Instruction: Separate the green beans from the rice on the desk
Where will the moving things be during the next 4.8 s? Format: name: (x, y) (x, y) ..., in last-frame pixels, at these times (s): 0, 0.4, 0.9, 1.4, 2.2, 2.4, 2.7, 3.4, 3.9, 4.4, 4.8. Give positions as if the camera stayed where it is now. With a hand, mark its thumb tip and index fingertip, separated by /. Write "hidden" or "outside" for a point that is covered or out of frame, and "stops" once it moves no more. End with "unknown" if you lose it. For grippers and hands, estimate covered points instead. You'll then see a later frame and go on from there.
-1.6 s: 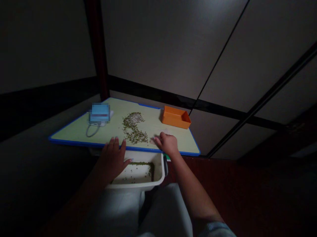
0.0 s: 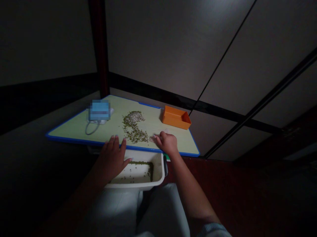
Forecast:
small translucent pink scraper: (153, 139) (159, 134) (155, 133) (158, 128) (148, 131) (151, 135) (155, 139) (160, 141) stops
right hand: (155, 137)/(160, 138) (161, 133)/(166, 134) (158, 131)/(163, 132) (161, 126)/(166, 128) (147, 131)/(151, 129) (150, 134)/(155, 132) (155, 137)/(159, 135) (162, 138)/(166, 139) (161, 138)/(165, 139) stops

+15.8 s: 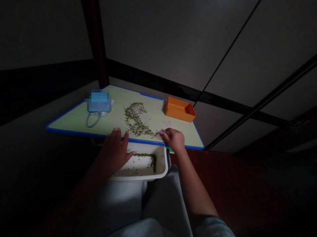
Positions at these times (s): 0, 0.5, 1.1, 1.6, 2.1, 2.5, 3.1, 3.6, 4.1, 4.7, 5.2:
small translucent pink scraper: (159, 135) (158, 135) (157, 134) (155, 135) (152, 136) (153, 138) (158, 135) (160, 129) (166, 127) (167, 124) (167, 123)
right hand: (162, 133)/(165, 133) (161, 133)/(164, 133) (160, 132)/(163, 132) (157, 133)/(160, 132) (153, 134)/(156, 132) (155, 135)/(155, 133) (162, 132)/(164, 135) (165, 125)/(167, 129) (171, 124)/(173, 128) (172, 121)/(173, 125) (171, 121)/(173, 125)

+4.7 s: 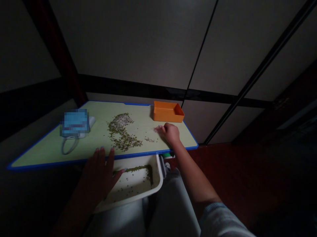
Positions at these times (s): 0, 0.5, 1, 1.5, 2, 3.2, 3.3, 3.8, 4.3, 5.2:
small translucent pink scraper: (157, 130) (157, 129) (155, 133) (158, 134) (156, 133) (157, 144) (158, 145) (159, 139) stops
right hand: (161, 126)/(164, 130) (160, 126)/(163, 130) (157, 130)/(159, 131) (162, 130)/(163, 133) (159, 130)/(162, 132) (157, 140)/(157, 140) (157, 141)/(156, 140) (161, 135)/(161, 137) stops

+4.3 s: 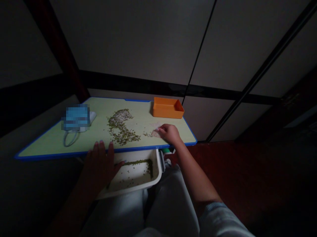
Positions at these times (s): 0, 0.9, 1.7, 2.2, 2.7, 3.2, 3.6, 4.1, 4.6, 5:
small translucent pink scraper: (156, 133) (157, 133) (154, 136) (157, 134) (153, 135) (155, 135) (153, 138) (154, 138) (153, 140) (154, 137)
right hand: (158, 129)/(159, 131) (160, 130)/(161, 132) (157, 132)/(158, 133) (160, 130)/(162, 131) (155, 132)/(157, 133) (156, 131)/(158, 133) (155, 134)/(155, 135) (155, 134)/(157, 136) (154, 136)/(155, 137) (155, 134)/(158, 135)

